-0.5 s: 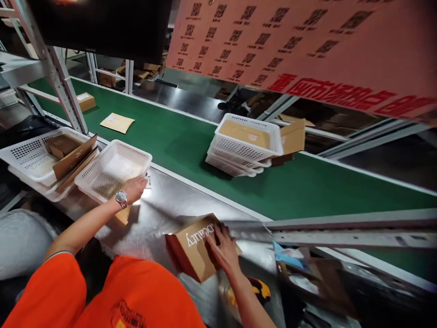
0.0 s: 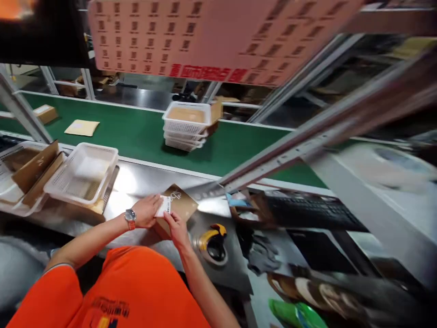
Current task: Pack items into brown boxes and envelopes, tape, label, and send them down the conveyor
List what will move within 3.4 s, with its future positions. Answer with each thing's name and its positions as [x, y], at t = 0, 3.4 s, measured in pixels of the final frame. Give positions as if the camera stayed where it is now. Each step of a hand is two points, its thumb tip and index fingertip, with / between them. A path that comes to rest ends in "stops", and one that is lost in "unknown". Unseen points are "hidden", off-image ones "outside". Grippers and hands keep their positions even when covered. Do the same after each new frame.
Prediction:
left hand: [155, 219]/[163, 201] [192, 203]/[193, 189]
right hand: [163, 210]/[161, 215] [229, 274]/[226, 266]

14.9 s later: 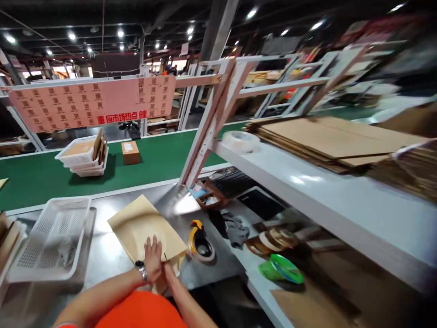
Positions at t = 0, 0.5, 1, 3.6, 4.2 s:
tan padded envelope: [147, 233] [139, 233] [135, 235] [130, 243] [124, 238]
left hand: [159, 276]/[160, 242] [153, 252]/[155, 238] [146, 265]/[151, 249] [145, 294]/[152, 263] [134, 297]/[151, 252]

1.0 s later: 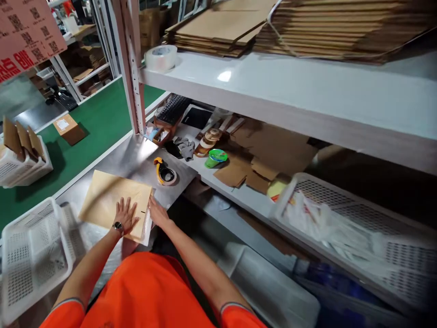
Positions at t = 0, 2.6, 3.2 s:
tan padded envelope: [117, 204] [113, 214] [111, 212]
left hand: [137, 218]/[136, 204] [143, 238]/[139, 214] [138, 244]/[137, 206]
right hand: [151, 209]/[146, 199] [407, 251]/[388, 245] [151, 222]/[147, 210]

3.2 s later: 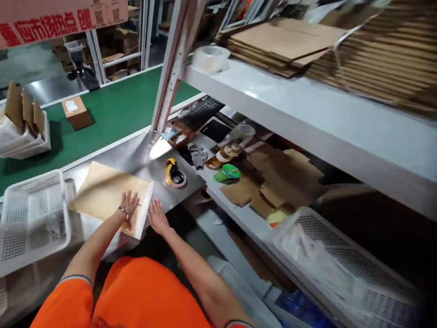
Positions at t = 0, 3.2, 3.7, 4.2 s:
white shipping label with yellow corner: hidden [258, 320] outside outside
right hand: [150, 216]/[148, 204] [238, 323]/outside outside outside

